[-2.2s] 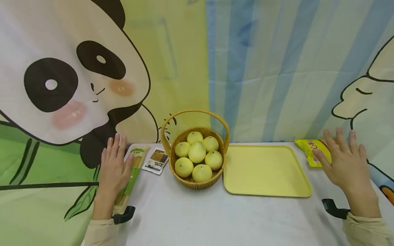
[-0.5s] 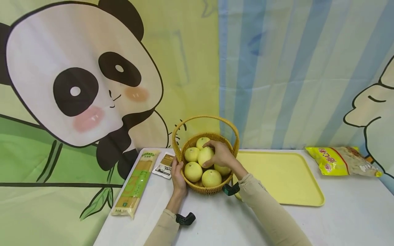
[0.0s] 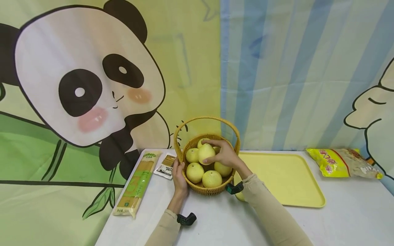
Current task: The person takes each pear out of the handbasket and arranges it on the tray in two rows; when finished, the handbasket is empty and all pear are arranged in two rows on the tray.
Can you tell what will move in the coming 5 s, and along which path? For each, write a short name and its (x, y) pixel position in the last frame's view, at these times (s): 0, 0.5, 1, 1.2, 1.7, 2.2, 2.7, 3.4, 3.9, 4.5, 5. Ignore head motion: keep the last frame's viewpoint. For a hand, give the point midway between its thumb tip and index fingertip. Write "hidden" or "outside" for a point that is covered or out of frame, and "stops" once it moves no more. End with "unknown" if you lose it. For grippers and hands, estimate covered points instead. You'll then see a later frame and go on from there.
yellow pear: (206, 154) (209, 154) (231, 150) (246, 147) (255, 149) (246, 156) stops
right hand: (201, 152) (205, 153) (230, 151) (245, 147) (254, 148) (244, 155) (241, 154) (241, 152) (253, 141) (212, 157) (195, 163)

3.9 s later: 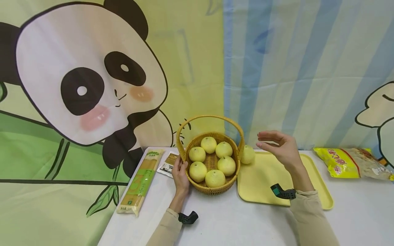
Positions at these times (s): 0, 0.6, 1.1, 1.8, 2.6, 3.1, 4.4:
yellow pear: (198, 171) (198, 171) (198, 171) (197, 171) (196, 170) (197, 165) (239, 159)
right hand: (257, 140) (215, 157) (197, 162) (194, 167) (191, 172) (191, 166) (236, 158)

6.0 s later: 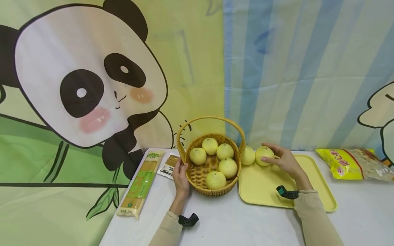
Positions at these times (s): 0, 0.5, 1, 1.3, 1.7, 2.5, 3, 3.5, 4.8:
yellow pear: (215, 180) (215, 180) (215, 180) (215, 180) (215, 180) (215, 180) (215, 180) (208, 177) (226, 165)
right hand: (262, 151) (264, 142) (235, 161) (217, 167) (206, 172) (201, 176) (206, 182) (200, 177) (222, 162)

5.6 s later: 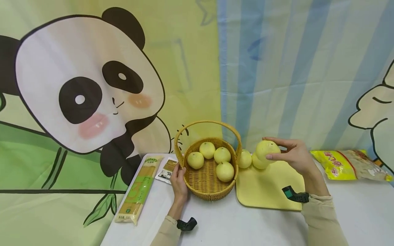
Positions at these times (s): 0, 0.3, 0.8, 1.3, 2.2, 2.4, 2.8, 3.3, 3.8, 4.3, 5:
yellow pear: (268, 152) (282, 150) (282, 156) (280, 159) stops
right hand: (267, 148) (282, 145) (283, 150) (280, 154) (269, 152) (248, 162) (218, 169) (211, 169) (214, 170) (211, 170) (209, 177)

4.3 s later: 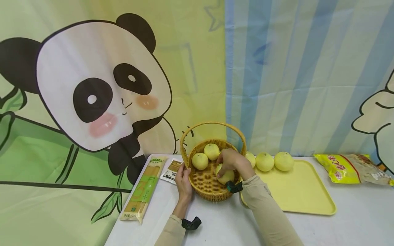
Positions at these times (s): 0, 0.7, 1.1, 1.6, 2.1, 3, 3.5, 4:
yellow pear: (225, 174) (224, 178) (220, 172) (226, 169) (250, 163) (301, 154) (305, 161) (304, 161)
right hand: (216, 171) (214, 177) (211, 171) (220, 167) (248, 161) (300, 149) (303, 156) (301, 156)

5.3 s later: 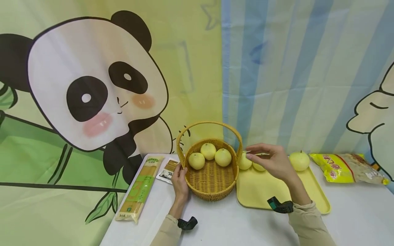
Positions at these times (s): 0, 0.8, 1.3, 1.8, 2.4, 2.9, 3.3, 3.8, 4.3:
yellow pear: (196, 161) (196, 161) (195, 160) (195, 164) (196, 168) (201, 170) (212, 170) (237, 170) (250, 169)
right hand: (247, 154) (196, 156) (187, 161) (189, 166) (190, 169) (195, 170) (206, 169) (233, 168) (246, 167)

